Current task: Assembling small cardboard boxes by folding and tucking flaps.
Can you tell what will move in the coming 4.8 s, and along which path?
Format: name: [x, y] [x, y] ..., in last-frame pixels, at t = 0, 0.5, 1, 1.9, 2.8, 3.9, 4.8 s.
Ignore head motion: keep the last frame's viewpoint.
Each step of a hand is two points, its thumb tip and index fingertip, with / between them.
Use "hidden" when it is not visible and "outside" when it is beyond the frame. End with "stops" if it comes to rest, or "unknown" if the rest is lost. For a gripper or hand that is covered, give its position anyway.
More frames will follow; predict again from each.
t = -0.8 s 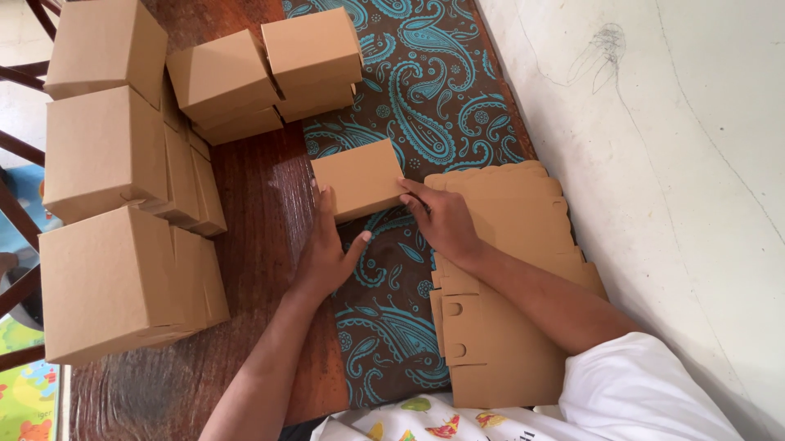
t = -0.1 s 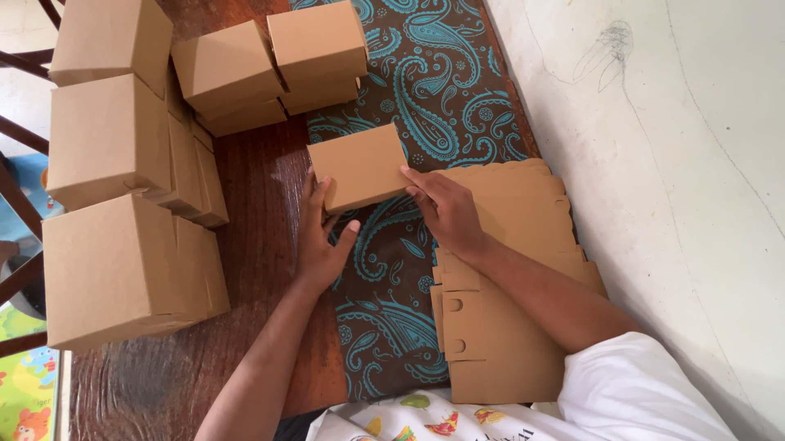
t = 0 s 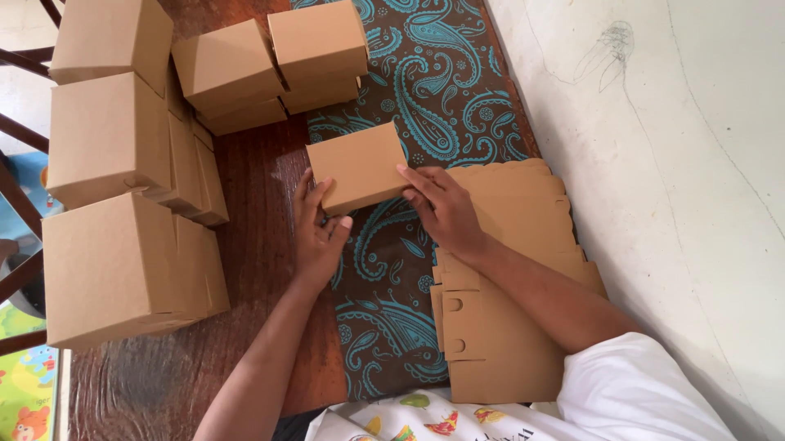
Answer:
small folded brown cardboard box: [358, 167] [358, 171] [275, 64] [208, 54] stops
left hand: [347, 217]/[327, 180] [322, 209]/[319, 179] [348, 218]/[352, 204] [349, 219]/[355, 209] [357, 223]/[364, 216] stops
right hand: [408, 190]/[401, 165] [407, 187]/[390, 174] [335, 88]/[316, 41] [309, 98]/[295, 59] [446, 197]/[453, 169] [462, 206]/[473, 179] [454, 194]/[471, 177]

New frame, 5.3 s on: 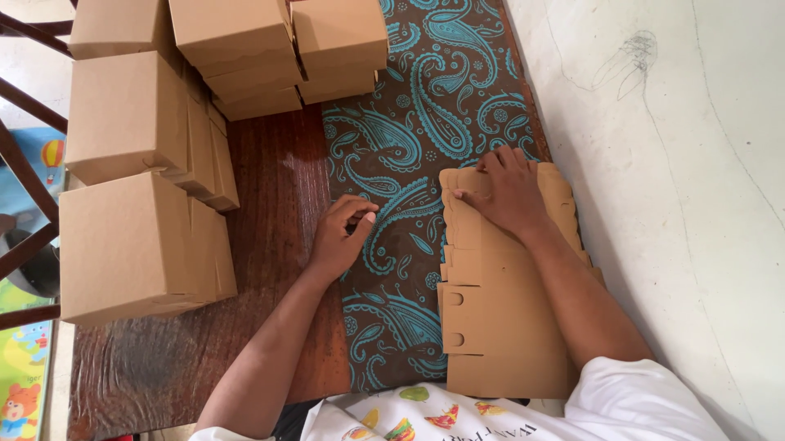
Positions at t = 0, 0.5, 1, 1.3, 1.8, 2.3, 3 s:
right hand: [463, 197]/[481, 172] [475, 189]/[485, 174] [482, 185]/[484, 180] [485, 183]/[483, 180] [468, 195]/[473, 181] [469, 195]/[481, 179] [463, 193]/[487, 180]

